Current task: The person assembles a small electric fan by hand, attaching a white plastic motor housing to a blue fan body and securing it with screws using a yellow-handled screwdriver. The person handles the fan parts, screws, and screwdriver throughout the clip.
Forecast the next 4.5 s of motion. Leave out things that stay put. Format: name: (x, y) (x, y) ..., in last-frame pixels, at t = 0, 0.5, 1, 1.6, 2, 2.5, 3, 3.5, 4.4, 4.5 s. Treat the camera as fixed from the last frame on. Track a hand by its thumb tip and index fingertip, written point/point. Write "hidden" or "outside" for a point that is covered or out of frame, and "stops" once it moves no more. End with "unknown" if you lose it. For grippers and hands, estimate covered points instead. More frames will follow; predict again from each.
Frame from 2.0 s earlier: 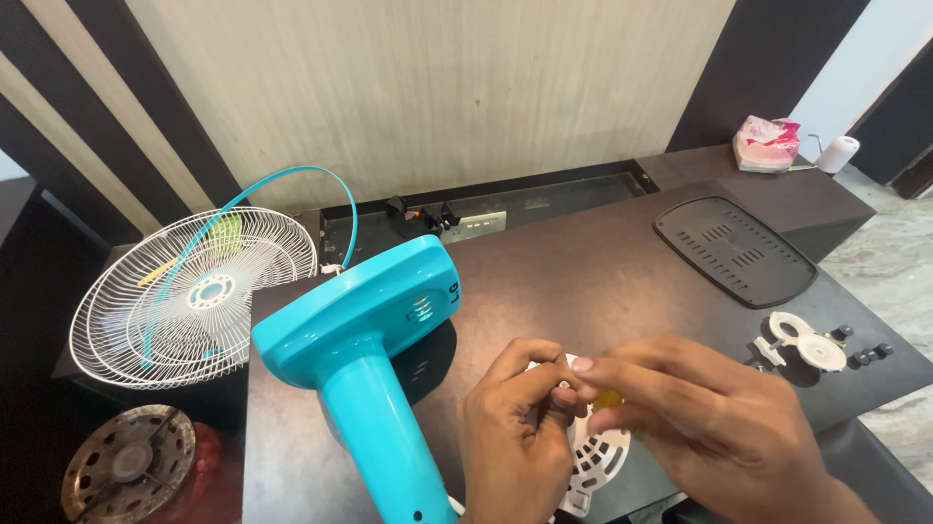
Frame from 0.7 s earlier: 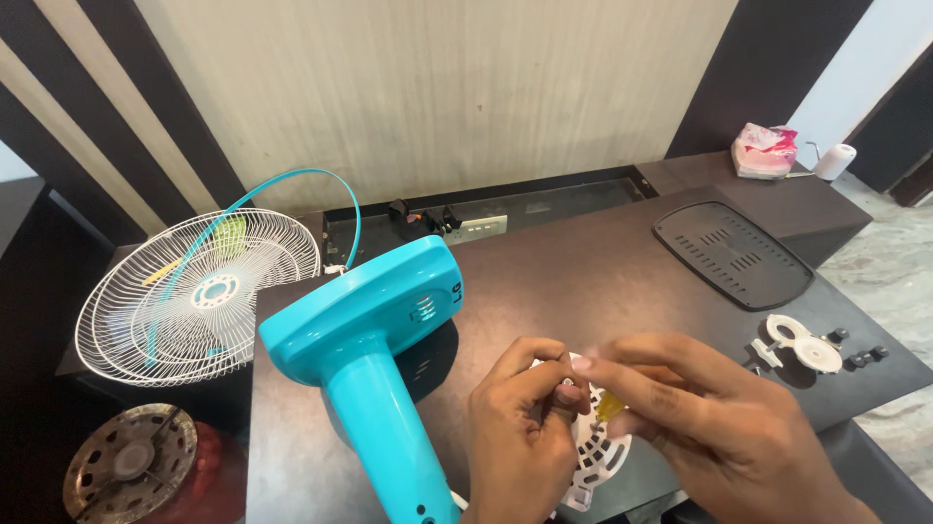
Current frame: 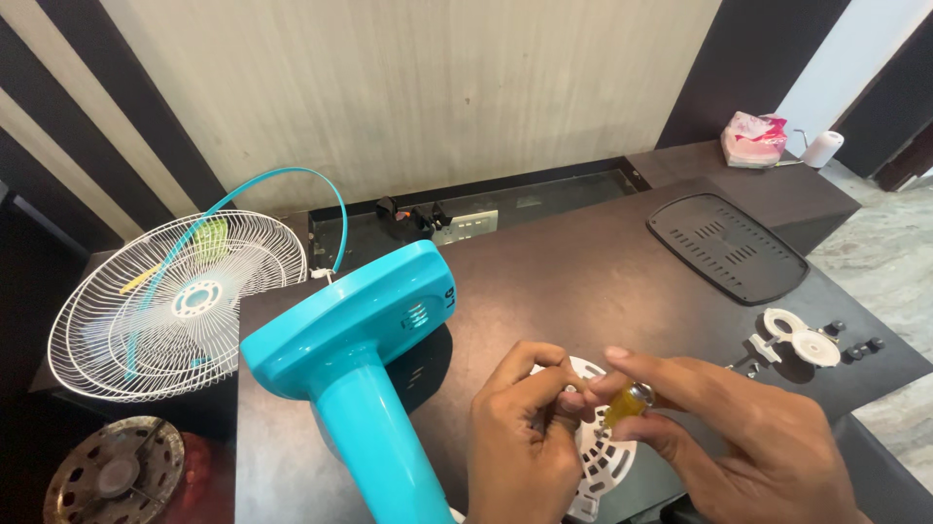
white motor housing: (595, 448) (603, 446) (607, 442) (604, 445) (602, 447) (594, 443) (590, 437) (575, 423) (545, 387) (536, 386)
yellow-handled screwdriver: (627, 406) (644, 410) (664, 405) (655, 403) (635, 426) (636, 408) (644, 396) (709, 424) (619, 385) (626, 402)
left hand: (575, 389)/(585, 394) (598, 394)/(614, 393) (587, 407)/(617, 391) (587, 413)/(610, 396) (588, 413)/(608, 401) (585, 413)/(603, 404) (590, 416)/(600, 404) (580, 414)/(613, 405) (538, 369)/(546, 337) (532, 368)/(522, 311)
right hand: (624, 425)/(610, 348) (654, 421)/(633, 367) (673, 423)/(665, 362) (658, 407)/(660, 367) (654, 420)/(647, 395) (647, 422)/(624, 380) (621, 421)/(647, 355) (702, 414)/(689, 366) (595, 408)/(575, 355) (600, 417)/(591, 367)

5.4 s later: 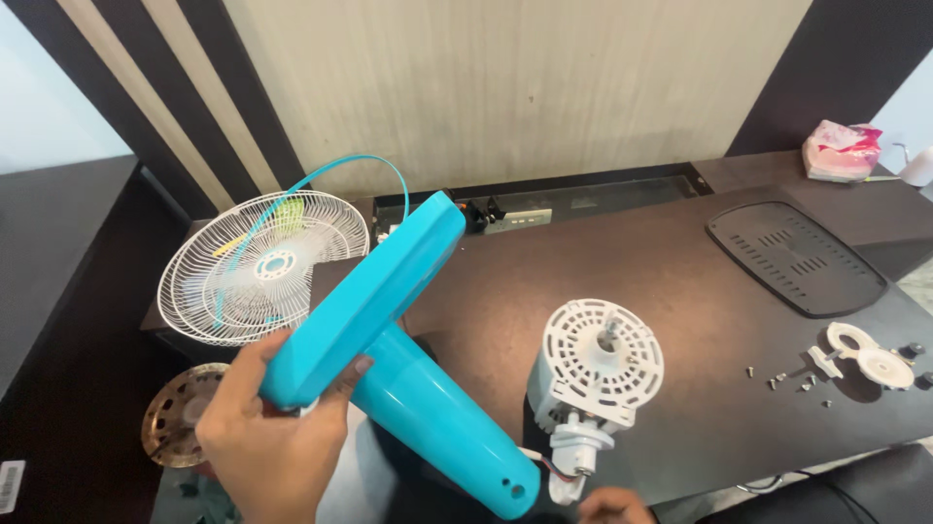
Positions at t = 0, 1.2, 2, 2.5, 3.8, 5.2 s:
blue fan body: (382, 342) (441, 377) (461, 379) (502, 421) (514, 427) (511, 403)
white motor housing: (595, 373) (578, 380) (576, 352) (557, 324) (571, 332) (536, 301)
white power cord with plug: (394, 245) (394, 245) (360, 298) (337, 439) (391, 517) (402, 488)
push-button switch with wires: hidden (380, 336) (369, 386) (415, 482) (423, 500) (445, 499)
left hand: (359, 363)/(301, 336) (309, 392)/(360, 339) (381, 337)/(381, 325) (381, 474)/(377, 465) (571, 394)/(561, 253) (536, 314)/(538, 237)
right hand: (585, 510)/(623, 463) (591, 482)/(624, 445) (632, 436)/(641, 405) (630, 344)/(616, 326) (578, 497)/(555, 453) outside/(438, 504)

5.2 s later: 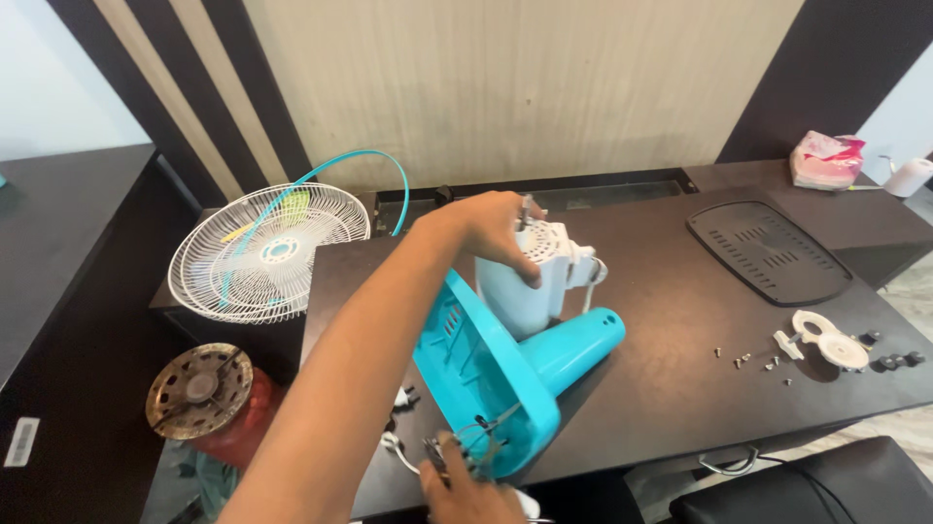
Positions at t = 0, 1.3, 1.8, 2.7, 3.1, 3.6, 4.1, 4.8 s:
blue fan body: (503, 371) (625, 298) (642, 268) (628, 261) (617, 256) stops
white motor housing: (531, 277) (445, 316) (445, 315) (455, 305) (460, 316) (465, 335) (456, 332) (452, 329)
yellow-handled screwdriver: hidden hidden hidden (705, 397) (783, 385) (793, 378) (757, 405) (753, 348)
white power cord with plug: (397, 444) (705, 431) (708, 376) (701, 361) stops
left hand: (529, 282)/(536, 217) (442, 345)/(466, 256) (470, 351)/(451, 259) (509, 316)/(436, 274) (512, 344)/(438, 288) (481, 307)/(482, 286) (470, 307)/(472, 298) (473, 303)/(480, 299)
right hand: (439, 490)/(429, 461) (664, 318)/(657, 299) (667, 284)/(667, 265) (681, 379)/(687, 368) (765, 367)/(771, 352) (760, 361)/(770, 359) (739, 398)/(735, 383) (754, 363)/(750, 333)

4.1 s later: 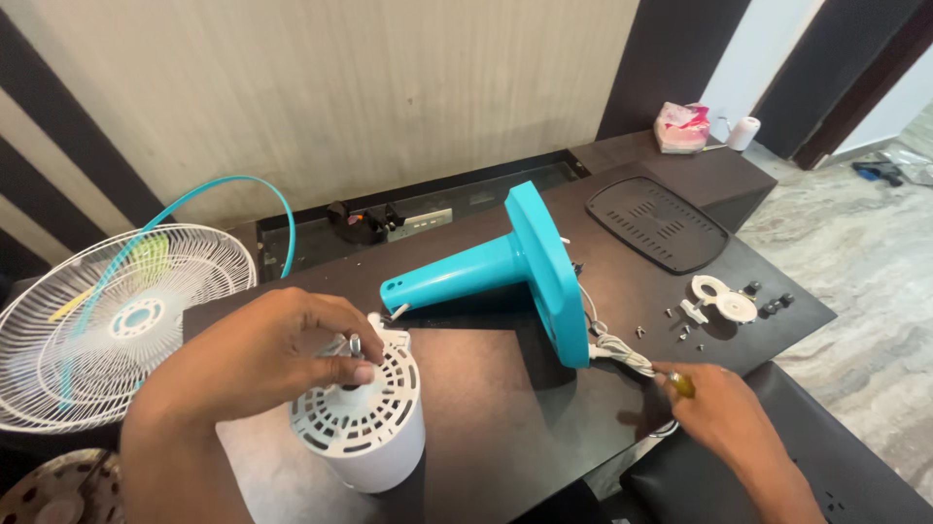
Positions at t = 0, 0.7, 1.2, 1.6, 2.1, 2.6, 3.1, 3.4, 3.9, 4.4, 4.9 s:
white motor housing: (362, 412) (354, 415) (334, 429) (356, 427) (358, 453) (367, 433) (366, 413) (365, 409) (363, 405) (351, 406) (342, 405)
yellow-handled screwdriver: (679, 383) (664, 323) (711, 325) (719, 372) (489, 428) (480, 445) (506, 470) hidden hidden hidden hidden
left hand: (372, 380)/(375, 363) (373, 377)/(381, 368) (330, 350)/(373, 372) (384, 383)/(383, 373) (386, 440)/(363, 422) (371, 433)/(365, 412) (378, 437)/(372, 427) (372, 427)/(372, 426) (391, 441)/(378, 432) (370, 435)/(372, 450) (342, 431)/(369, 458)
right hand: (663, 380)/(656, 364) (669, 337)/(660, 309) (682, 329)/(691, 324) (655, 354)/(656, 352) (460, 432)/(449, 405) (445, 438)/(437, 412) (480, 465)/(461, 443) (489, 470)/(467, 455) (490, 491)/(483, 473) (476, 497)/(467, 486) (519, 462)/(523, 469)

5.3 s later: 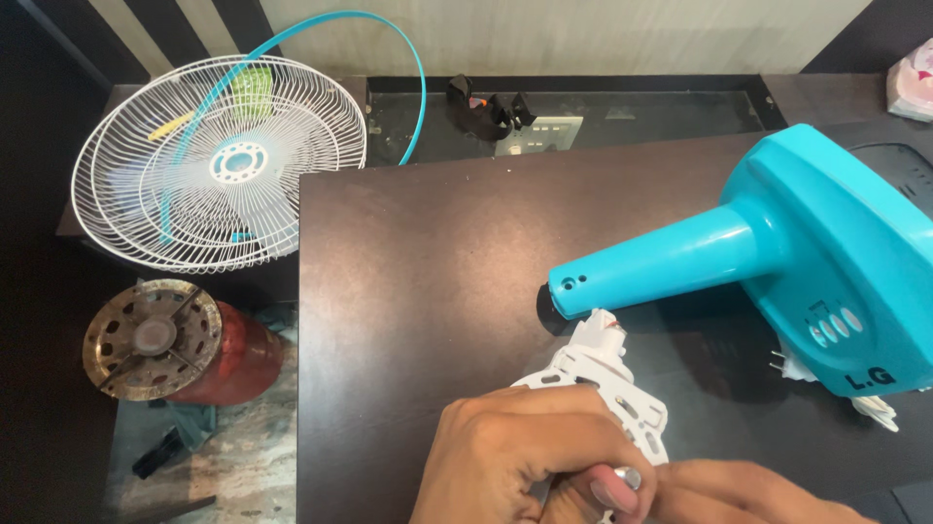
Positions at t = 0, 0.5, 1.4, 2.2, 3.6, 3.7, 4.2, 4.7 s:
white motor housing: (606, 408) (600, 410) (618, 410) (612, 399) (617, 409) (620, 406) (622, 411) (625, 412)
left hand: (653, 475)/(620, 498) (661, 472)/(640, 487) (672, 506)/(654, 493) (678, 510)/(651, 497) (676, 500)/(642, 498) (675, 496)/(636, 506) (699, 513)/(656, 512) outside/(653, 517)
right hand: outside/(663, 500) (684, 522)/(665, 484) (677, 519)/(673, 493) (684, 522)/(650, 487) (643, 476)/(659, 464) (643, 478)/(653, 465) (665, 520)/(649, 473) (666, 518)/(649, 469)

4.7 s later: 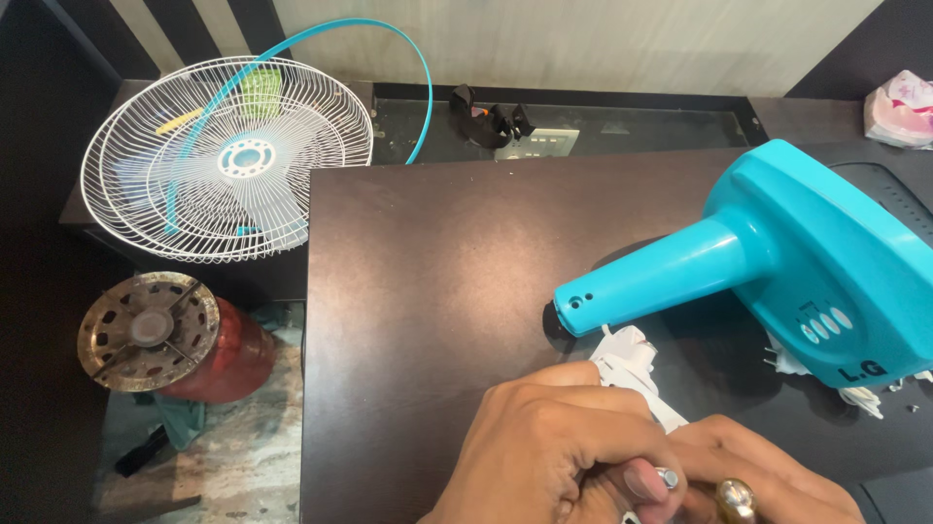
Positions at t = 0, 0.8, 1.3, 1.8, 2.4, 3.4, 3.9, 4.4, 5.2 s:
white motor housing: (636, 390) (636, 392) (637, 396) (636, 399) (647, 408) (638, 406) (641, 407) (636, 397) (633, 392)
yellow-handled screwdriver: (735, 499) (731, 506) (727, 508) hidden hidden (760, 495) (813, 500) (719, 517) (732, 514)
left hand: (690, 490)/(660, 488) (681, 492)/(661, 493) (654, 485)/(650, 502) (661, 487)/(644, 503) (679, 499)/(657, 508) (674, 469)/(631, 502) (664, 484)/(650, 498) (655, 466)/(644, 498) (669, 471)/(649, 498)
right hand: (663, 503)/(648, 458) (657, 514)/(646, 464) (662, 519)/(644, 469) (642, 500)/(644, 486) (673, 520)/(666, 485) (676, 467)/(667, 461) (695, 475)/(689, 456) outside/(659, 480) outside/(690, 474)

